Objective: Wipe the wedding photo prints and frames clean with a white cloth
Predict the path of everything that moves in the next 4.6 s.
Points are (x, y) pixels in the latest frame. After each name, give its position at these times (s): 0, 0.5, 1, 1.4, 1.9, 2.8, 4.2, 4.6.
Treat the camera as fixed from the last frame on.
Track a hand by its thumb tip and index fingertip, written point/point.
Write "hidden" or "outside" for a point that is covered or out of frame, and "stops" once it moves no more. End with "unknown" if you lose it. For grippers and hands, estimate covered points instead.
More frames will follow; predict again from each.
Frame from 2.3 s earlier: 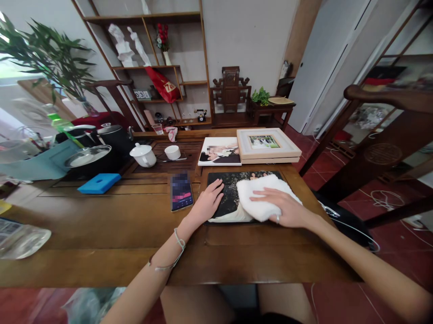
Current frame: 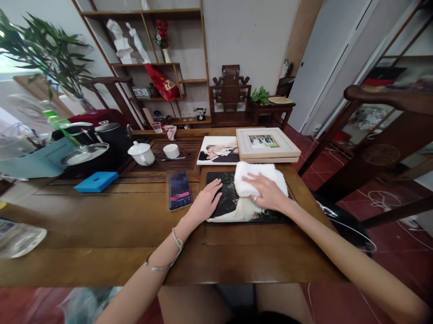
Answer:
white cloth: (259, 180) (265, 191) (240, 222) (266, 202) (230, 177) (247, 218) (245, 172) (257, 217)
right hand: (252, 195)/(241, 179) (263, 207)/(247, 191) (218, 245)/(207, 219) (250, 206)/(247, 193) (219, 179)/(217, 177) (247, 250)/(223, 229) (238, 181)/(229, 171) (262, 243)/(235, 223)

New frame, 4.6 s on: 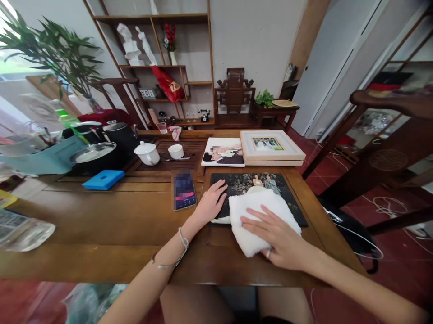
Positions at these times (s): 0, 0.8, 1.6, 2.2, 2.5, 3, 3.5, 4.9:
white cloth: (262, 220) (270, 215) (290, 201) (271, 185) (273, 189) (276, 181) (257, 224) (278, 182)
right hand: (267, 245)/(240, 225) (274, 240)/(249, 220) (291, 220)/(272, 200) (269, 200)/(254, 185) (266, 206)/(252, 188) (270, 194)/(258, 179) (261, 254)/(232, 231) (268, 191)/(263, 178)

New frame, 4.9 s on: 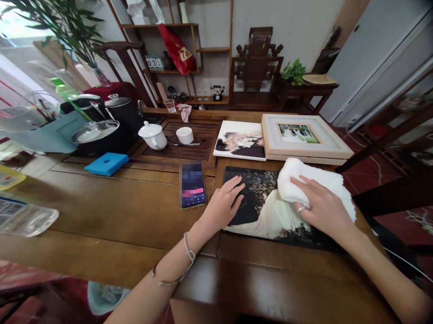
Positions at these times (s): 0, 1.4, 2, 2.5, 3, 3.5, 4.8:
white cloth: (313, 189) (304, 197) (281, 178) (274, 232) (273, 212) (298, 196) (280, 216)
left hand: (242, 196)/(247, 186) (251, 207)/(248, 189) (252, 207)/(248, 188) (240, 195)/(250, 189) (239, 190)/(248, 185) (244, 197)/(246, 192) (242, 197)/(247, 193)
right hand: (297, 198)/(292, 180) (292, 192)/(288, 193) (269, 176)/(264, 170) (259, 264)/(242, 234) (249, 228)/(243, 204) (286, 206)/(273, 190) (278, 241)/(253, 216)

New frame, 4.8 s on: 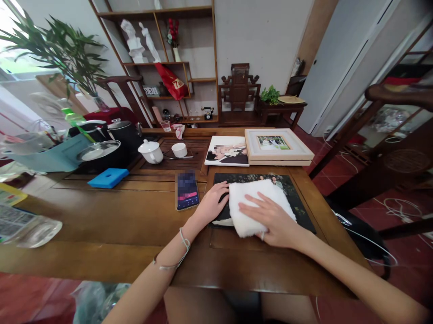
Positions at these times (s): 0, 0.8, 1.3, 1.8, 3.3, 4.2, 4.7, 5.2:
white cloth: (259, 206) (261, 198) (300, 206) (250, 216) (248, 179) (267, 221) (272, 181) (251, 216)
left hand: (229, 196)/(233, 193) (230, 195)/(233, 192) (230, 195)/(234, 192) (225, 193)/(233, 190) (234, 199)/(236, 192) (233, 198)/(235, 193) (225, 188)/(232, 186) (214, 182)/(213, 176)
right hand: (260, 228)/(238, 209) (255, 220)/(239, 199) (291, 222)/(277, 200) (237, 245)/(223, 220) (233, 181)/(232, 176) (271, 248)/(244, 225) (259, 190)/(254, 176) (259, 246)/(232, 227)

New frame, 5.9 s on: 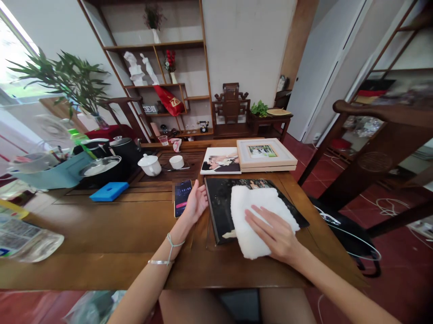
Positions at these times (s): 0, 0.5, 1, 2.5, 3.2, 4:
white cloth: (261, 219) (328, 203) (324, 217) (280, 194) (277, 195) (273, 198)
dark wedding photo print with white back and stand: (253, 207) (285, 177) (249, 198) (249, 205) stops
left hand: (200, 178)/(216, 187) (229, 198)/(228, 195) (211, 193)/(213, 193) (219, 202)/(215, 187) (221, 200)/(222, 191) (221, 201)/(221, 191)
right hand: (256, 237)/(242, 224) (302, 186)/(317, 184) (327, 209)/(332, 203) (282, 209)/(266, 198) (279, 208)/(263, 196) (278, 213)/(257, 197)

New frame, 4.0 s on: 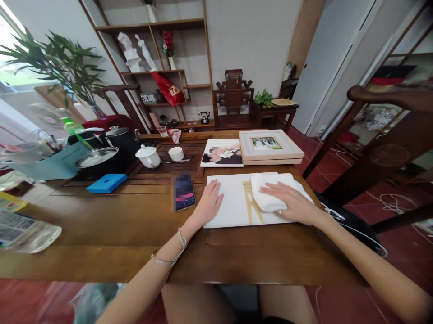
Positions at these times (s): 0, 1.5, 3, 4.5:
white cloth: (277, 193) (250, 196) (244, 193) (281, 187)
right hand: (282, 208)/(260, 192) (259, 214)/(236, 200) (235, 209)/(224, 194) (281, 204)/(262, 187)

